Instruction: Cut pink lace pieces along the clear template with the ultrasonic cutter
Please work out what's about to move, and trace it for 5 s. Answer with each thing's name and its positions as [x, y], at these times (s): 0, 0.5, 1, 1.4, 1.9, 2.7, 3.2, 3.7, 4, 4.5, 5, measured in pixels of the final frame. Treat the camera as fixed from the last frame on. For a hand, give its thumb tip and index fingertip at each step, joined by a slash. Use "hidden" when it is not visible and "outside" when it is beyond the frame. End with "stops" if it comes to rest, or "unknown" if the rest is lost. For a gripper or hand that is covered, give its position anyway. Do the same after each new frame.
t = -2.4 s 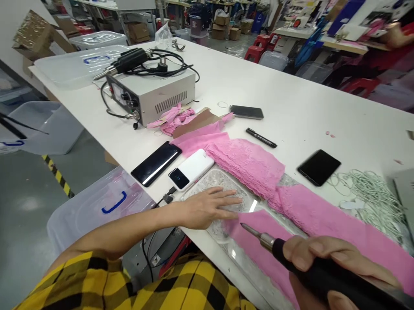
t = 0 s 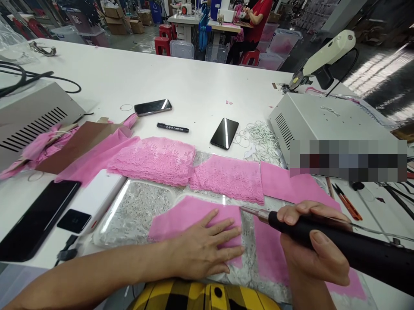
black ultrasonic cutter with metal tip: [340, 243] [301, 229] [265, 215] [238, 205] [233, 203] [232, 202] [232, 206] [221, 210] [217, 208] [202, 220] [197, 222]
left hand: [232, 273]/[244, 251] [226, 268]/[236, 243] [183, 236]/[190, 222] [182, 235]/[186, 229] [182, 237]/[185, 227] [181, 236]/[185, 229] [170, 249]/[175, 232] [151, 263]/[157, 243] [151, 264]/[157, 245] [148, 273]/[154, 253] [146, 276]/[153, 254]

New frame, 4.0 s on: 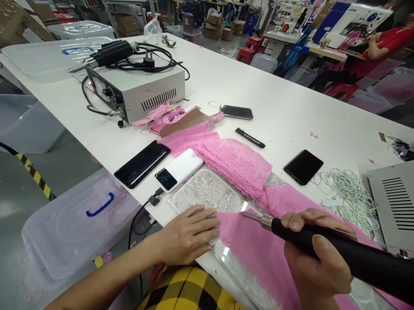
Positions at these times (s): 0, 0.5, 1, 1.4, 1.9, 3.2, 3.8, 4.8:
black ultrasonic cutter with metal tip: [338, 248] [323, 251] [316, 249] [316, 246] [319, 247] [298, 244] [293, 249] outside
left hand: [213, 246]/[221, 233] [210, 252]/[217, 239] [208, 254]/[216, 239] [207, 254]/[215, 241] [208, 254]/[217, 240] [207, 255]/[216, 243] [206, 254]/[215, 242] [211, 241]/[228, 237]
right hand: [313, 235]/[317, 227] [296, 234]/[300, 224] [295, 235]/[298, 224] [303, 237]/[306, 226] [301, 237]/[303, 227] [278, 232]/[282, 224] [270, 236]/[275, 232] [375, 268]/[387, 262]

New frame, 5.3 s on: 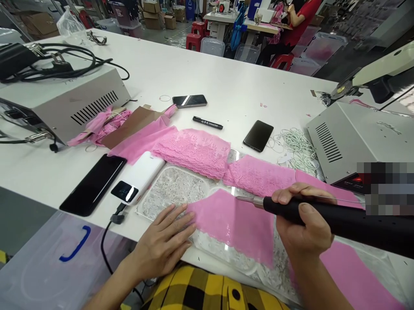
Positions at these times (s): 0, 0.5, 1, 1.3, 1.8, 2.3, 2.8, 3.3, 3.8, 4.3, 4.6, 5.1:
black ultrasonic cutter with metal tip: [331, 219] [327, 217] [367, 228] [374, 236] [412, 251] outside outside outside outside outside outside outside
right hand: [299, 204]/[306, 196] [298, 204]/[303, 196] [327, 212]/[331, 202] [336, 220]/[340, 209] [361, 231]/[363, 220] [391, 264]/[389, 247] [384, 259]/[382, 243] [387, 260]/[388, 247] [411, 292]/[402, 275] [405, 283]/[403, 268] outside [410, 259]/outside

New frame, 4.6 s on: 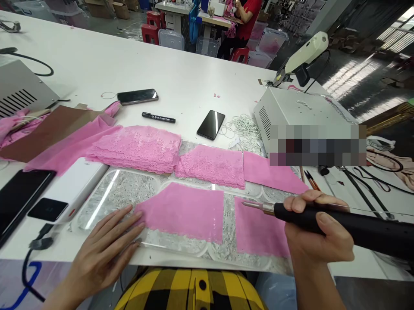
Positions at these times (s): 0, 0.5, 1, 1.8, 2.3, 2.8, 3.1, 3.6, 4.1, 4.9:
black ultrasonic cutter with metal tip: [338, 226] [329, 216] [333, 231] [336, 243] [339, 252] [361, 248] [357, 240] [350, 234] [364, 237] [368, 237]
left hand: [130, 238]/[146, 226] [130, 238]/[145, 225] [132, 237]/[147, 225] [133, 238]/[149, 227] [176, 249]/[195, 241] [235, 243]/[243, 232] [242, 244]/[247, 223] [240, 241]/[244, 219] [237, 239]/[244, 219] [234, 239]/[244, 219]
right hand: [317, 218]/[317, 207] [301, 208]/[303, 197] [318, 224]/[316, 211] [323, 235]/[320, 224] [326, 247]/[321, 233] [346, 242]/[346, 229] [347, 237]/[352, 223] [334, 228]/[340, 215] [342, 229]/[349, 220] [334, 222]/[340, 216]

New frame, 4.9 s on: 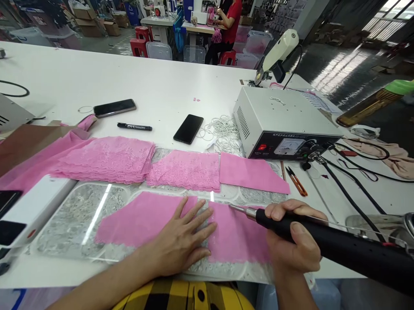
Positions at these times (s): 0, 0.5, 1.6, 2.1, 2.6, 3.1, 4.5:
black ultrasonic cutter with metal tip: [325, 240] [360, 258] [396, 269] [383, 265] outside outside outside
right hand: [295, 225]/[300, 218] [334, 242]/[340, 231] [359, 246]/[365, 237] [343, 240]/[351, 235] [380, 268]/[386, 257] [372, 262]/[383, 257] outside

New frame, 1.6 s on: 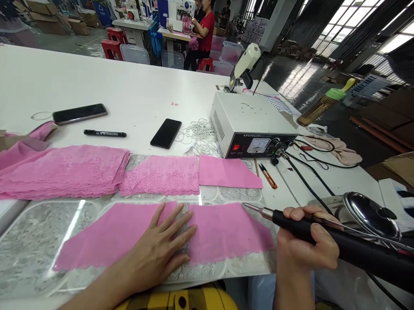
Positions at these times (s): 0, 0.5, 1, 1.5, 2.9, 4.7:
black ultrasonic cutter with metal tip: [336, 242] [328, 240] [358, 260] [362, 263] [409, 302] [380, 296]
left hand: [187, 252]/[197, 227] [185, 249]/[197, 227] [185, 248]/[198, 227] [185, 249]/[198, 227] [187, 248]/[198, 226] [270, 276]/[258, 255]
right hand: [311, 227]/[315, 219] [300, 224]/[306, 219] [327, 243]/[330, 233] [321, 239]/[328, 234] [369, 276]/[371, 264] [376, 281]/[373, 268]

